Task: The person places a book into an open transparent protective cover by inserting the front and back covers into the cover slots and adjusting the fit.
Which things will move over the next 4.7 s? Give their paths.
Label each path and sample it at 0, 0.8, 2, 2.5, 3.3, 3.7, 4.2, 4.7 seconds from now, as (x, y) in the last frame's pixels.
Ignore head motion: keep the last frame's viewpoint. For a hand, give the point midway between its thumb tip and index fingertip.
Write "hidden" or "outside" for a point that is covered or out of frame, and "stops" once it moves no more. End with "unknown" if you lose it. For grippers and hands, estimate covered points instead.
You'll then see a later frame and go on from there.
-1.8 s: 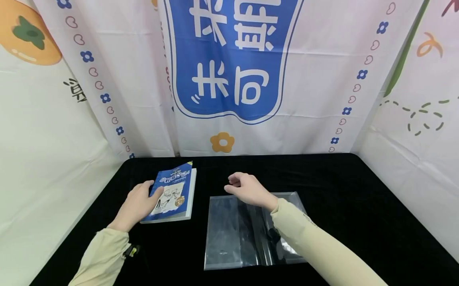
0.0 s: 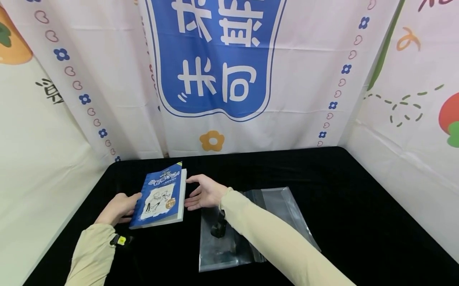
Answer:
left hand: (130, 197) (132, 195) (140, 198) (143, 205) (141, 204) (143, 203) (144, 203) (147, 202)
right hand: (182, 188) (176, 189) (172, 197) (172, 200) (174, 200) (175, 200) (178, 199) (179, 198)

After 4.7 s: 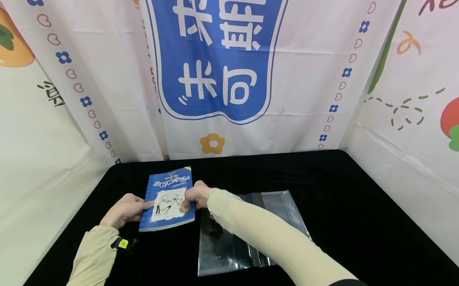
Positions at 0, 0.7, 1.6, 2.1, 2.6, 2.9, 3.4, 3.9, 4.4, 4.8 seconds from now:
blue paperback book: (169, 199) (173, 197) (185, 189) (194, 188) (205, 185) (213, 183) (222, 184) (230, 185) (239, 189) (247, 194)
left hand: (146, 205) (151, 203) (161, 196) (170, 195) (181, 191) (189, 188) (198, 188) (207, 190) (217, 193) (222, 199)
right hand: (179, 201) (184, 198) (193, 187) (203, 188) (215, 184) (222, 183) (231, 183) (240, 185) (248, 188) (255, 193)

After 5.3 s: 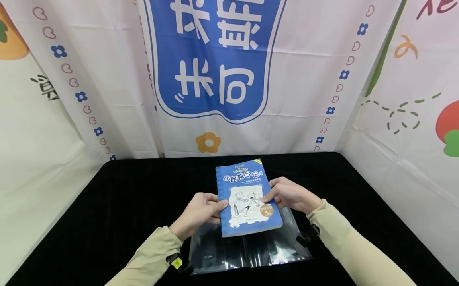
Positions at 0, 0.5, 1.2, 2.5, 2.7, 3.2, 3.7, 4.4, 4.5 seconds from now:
blue paperback book: (246, 198) (257, 204) (267, 217) (269, 224) (266, 223) (270, 225) stops
left hand: (221, 203) (230, 210) (240, 222) (239, 230) stops
right hand: (255, 195) (261, 194) (274, 207) (276, 216) (273, 215) (277, 217) stops

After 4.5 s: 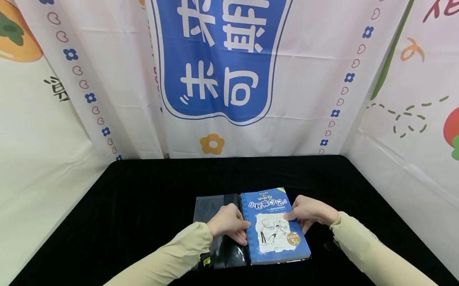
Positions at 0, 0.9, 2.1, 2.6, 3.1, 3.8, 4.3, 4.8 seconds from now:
left hand: (242, 229) (241, 233) (227, 214) (208, 207) (210, 209) (216, 215) (215, 215) (213, 218)
right hand: (280, 219) (286, 216) (280, 206) (271, 203) (259, 202) (251, 201) (244, 201) (241, 201)

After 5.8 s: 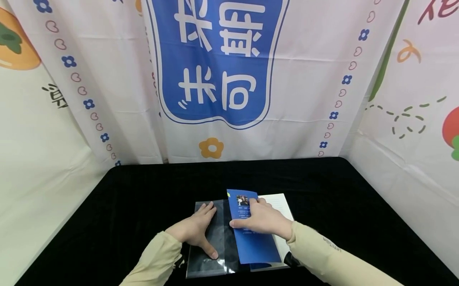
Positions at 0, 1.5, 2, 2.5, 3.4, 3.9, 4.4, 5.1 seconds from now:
right hand: (235, 210) (230, 217) (236, 216) (235, 223) (231, 224) (229, 224) (227, 223) (225, 217)

